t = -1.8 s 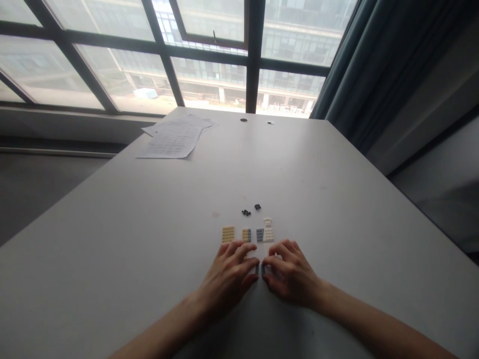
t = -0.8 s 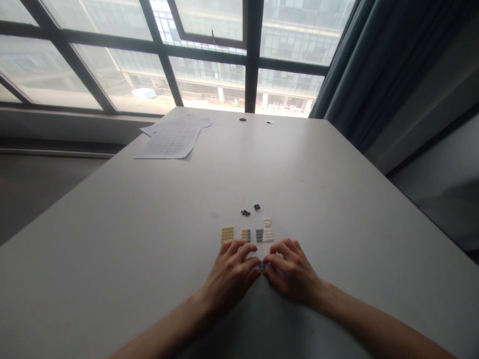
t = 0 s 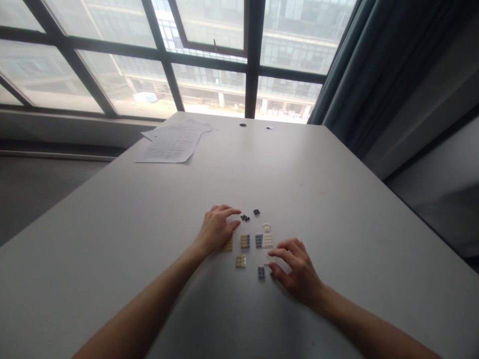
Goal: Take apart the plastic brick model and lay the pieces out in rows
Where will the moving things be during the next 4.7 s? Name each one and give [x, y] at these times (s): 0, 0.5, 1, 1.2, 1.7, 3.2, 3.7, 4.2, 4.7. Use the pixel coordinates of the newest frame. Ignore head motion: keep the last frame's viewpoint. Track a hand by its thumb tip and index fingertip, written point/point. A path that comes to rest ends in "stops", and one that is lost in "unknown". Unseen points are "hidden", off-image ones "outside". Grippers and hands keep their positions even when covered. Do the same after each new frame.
small black connector: [243, 216] [238, 217] [236, 217] [235, 218] [235, 219] [258, 288] stops
small black connector: [247, 218] [247, 218] [245, 218] [245, 219] [245, 218] [268, 289] stops
left hand: [238, 220]/[241, 214] [238, 219]/[240, 217] [236, 220]/[237, 218] [234, 219]/[237, 217] [235, 220]/[238, 216] [257, 293]/[259, 294] [256, 298]/[261, 293] stops
right hand: [273, 263]/[270, 255] [266, 234]/[258, 229] [247, 220]/[244, 222] [244, 221]/[246, 217] [244, 223]/[243, 221] [271, 294]/[268, 290] [273, 291]/[268, 288] [273, 294]/[267, 295] [274, 294]/[265, 289]

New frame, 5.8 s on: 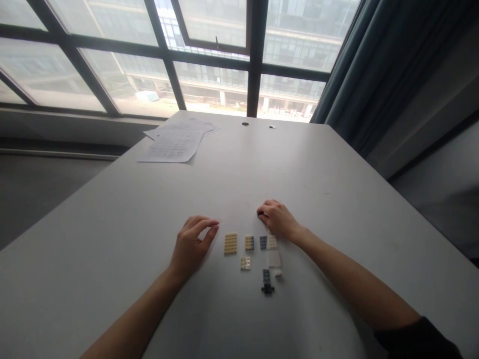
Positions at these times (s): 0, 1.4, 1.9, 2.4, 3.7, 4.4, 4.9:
gray and white plate: [268, 242] [268, 242] [268, 242] [268, 242] [268, 242] [272, 239] [325, 231]
small white frame piece: [271, 229] [271, 229] [271, 229] [295, 222] hidden [323, 218] [323, 218]
black square brick: [260, 213] [262, 228] [261, 228] [261, 228] [309, 217] stops
left hand: [216, 227]/[218, 225] [217, 227]/[219, 226] [221, 234]/[224, 228] [221, 236]/[224, 231] stops
right hand: [260, 216]/[256, 216] [266, 226]/[263, 225] [288, 230]/[281, 229] [300, 230]/[292, 225] [315, 222]/[306, 217] [259, 269]/[264, 248] [319, 246]/[317, 234]

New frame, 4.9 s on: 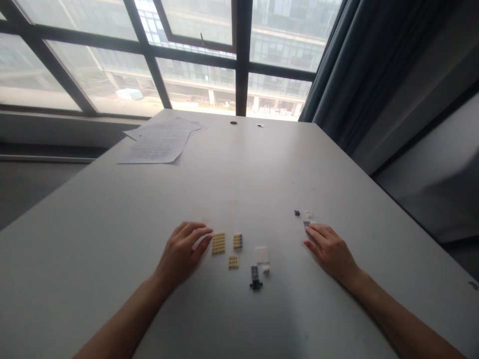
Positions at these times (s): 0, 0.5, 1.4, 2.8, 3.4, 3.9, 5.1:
large tan plate: [219, 243] [219, 243] [232, 226] [284, 217] stops
tan and gray block: [238, 240] [238, 240] [265, 234] [300, 231] stops
small black connector: [253, 286] [253, 286] [253, 286] [253, 286] [253, 286] hidden [267, 282]
small black connector: [259, 285] [259, 285] [259, 285] [259, 285] [259, 285] hidden [273, 283]
narrow gray brick: [253, 272] [253, 272] [253, 272] [253, 272] [253, 272] hidden [264, 269]
narrow gray brick: [256, 272] [256, 272] [256, 272] [256, 272] [256, 272] hidden [268, 268]
smooth white tile: [262, 255] [262, 255] [262, 255] [262, 255] [290, 252] [322, 247] [324, 247]
small white brick: [266, 269] [266, 269] [266, 269] [266, 269] [266, 269] hidden [284, 264]
left hand: [209, 237]/[213, 233] [211, 239]/[214, 232] [234, 271]/[241, 233] [223, 313]/[236, 251] [250, 290]/[260, 246] [300, 284]/[298, 242] [259, 357]/[278, 285]
right hand: [306, 241]/[304, 229] [282, 248]/[281, 232] [260, 260]/[260, 237] [266, 289]/[264, 257] [288, 286]/[285, 258] [323, 272]/[319, 250] [293, 301]/[284, 269]

